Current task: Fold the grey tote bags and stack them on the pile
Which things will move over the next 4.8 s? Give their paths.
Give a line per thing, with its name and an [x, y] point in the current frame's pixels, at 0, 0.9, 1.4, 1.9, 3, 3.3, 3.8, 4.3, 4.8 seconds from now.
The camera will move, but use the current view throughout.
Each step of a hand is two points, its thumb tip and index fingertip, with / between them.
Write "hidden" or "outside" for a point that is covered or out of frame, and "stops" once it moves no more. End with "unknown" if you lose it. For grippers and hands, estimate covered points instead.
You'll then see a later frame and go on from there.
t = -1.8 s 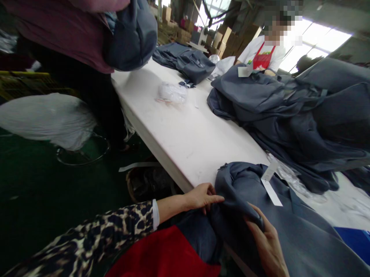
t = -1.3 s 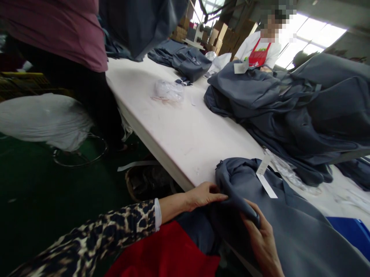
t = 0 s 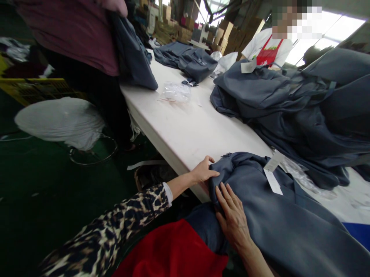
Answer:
grey tote bag with paper tags: [275, 214] [272, 206] [267, 202] [258, 196] [260, 200] [260, 202] [262, 203] [269, 208] [253, 193]
left hand: [220, 176]/[214, 164] [241, 196]/[243, 177] [238, 191]/[243, 176] [208, 155]/[208, 155] [216, 168]/[217, 167] [214, 160]/[215, 165] [214, 157]/[213, 164] [245, 180]/[249, 173] [236, 175]/[241, 166]
right hand: [221, 207]/[217, 189] [223, 204]/[222, 191] [239, 206]/[241, 188] [218, 187]/[220, 172] [228, 188]/[224, 174] [226, 191]/[220, 176] [231, 200]/[224, 182] [227, 196]/[225, 183] [279, 253]/[276, 230]

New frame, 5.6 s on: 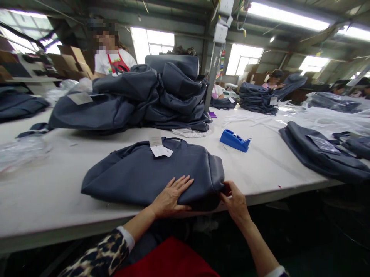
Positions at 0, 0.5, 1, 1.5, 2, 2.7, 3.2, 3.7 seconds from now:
grey tote bag with paper tags: [157, 172] [158, 175] [162, 174] [163, 171] [168, 167] [165, 168] [159, 167] [151, 166]
left hand: [189, 209]/[193, 181] [187, 210]/[194, 188] [170, 211]/[184, 194] [153, 200]/[164, 188] [132, 173]/[140, 164] [127, 183]/[132, 173] [96, 181]/[97, 170] [102, 194]/[104, 186]
right hand: [219, 191]/[221, 186] [207, 207]/[208, 211] [206, 185]/[204, 183] [194, 185]/[192, 188] [139, 220]/[137, 207] [121, 230]/[114, 228] [150, 199]/[140, 184] [152, 189]/[152, 178]

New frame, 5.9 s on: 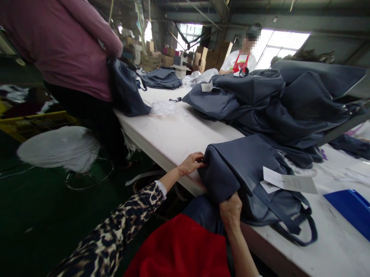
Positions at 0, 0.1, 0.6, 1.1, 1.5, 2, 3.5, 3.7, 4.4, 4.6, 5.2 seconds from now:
grey tote bag with paper tags: [249, 175] [249, 176] [252, 177] [255, 180] [256, 180] [259, 184] [266, 191] [272, 196] [271, 188] [267, 187] [267, 186]
left hand: [207, 166]/[209, 163] [208, 165]/[209, 163] [213, 166]/[212, 162] [217, 168]/[211, 161] [221, 175]/[223, 165] [226, 170]/[227, 164] [232, 178]/[237, 187] [233, 185]/[238, 190] [242, 228]/[262, 216] [250, 232]/[267, 216] [255, 221]/[267, 215]
right hand: [219, 188]/[223, 186] [221, 189]/[226, 186] [229, 197]/[238, 196] [235, 206]/[239, 202] [232, 208]/[236, 210] [245, 220]/[244, 222] [273, 257]/[269, 265] [290, 270]/outside [345, 265]/[340, 272] [345, 251]/[340, 259] [332, 241]/[323, 240]

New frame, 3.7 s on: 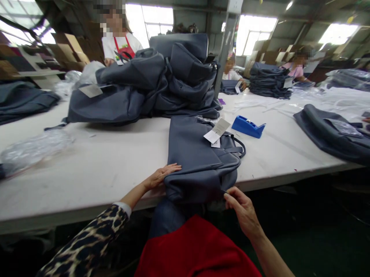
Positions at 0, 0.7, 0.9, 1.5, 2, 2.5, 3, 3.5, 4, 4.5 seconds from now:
grey tote bag with paper tags: [199, 156] [199, 150] [197, 151] [198, 149] [183, 161] [178, 172] [185, 174] [180, 179] [185, 198] [187, 204]
left hand: [173, 170]/[182, 169] [198, 194]/[204, 173] [205, 190]/[207, 170] [204, 180]/[208, 169] [210, 191]/[206, 191] [223, 186]/[211, 179] [194, 170]/[192, 157] [166, 151]/[168, 149] [150, 164]/[149, 156] [166, 171]/[164, 170]
right hand: [224, 195]/[226, 201] [244, 163]/[246, 167] [242, 155]/[244, 160] [240, 153]/[238, 155] [230, 153]/[228, 155] [231, 141]/[228, 148] [197, 141]/[202, 139] [203, 146]/[212, 143] [225, 169]/[227, 165] [221, 172]/[225, 163]

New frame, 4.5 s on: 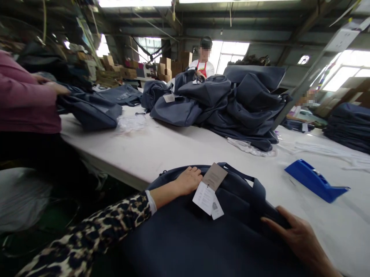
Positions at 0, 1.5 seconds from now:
left hand: [201, 183]/[199, 181] [202, 187]/[202, 189]
right hand: [265, 219]/[270, 212] [250, 198]/[254, 197]

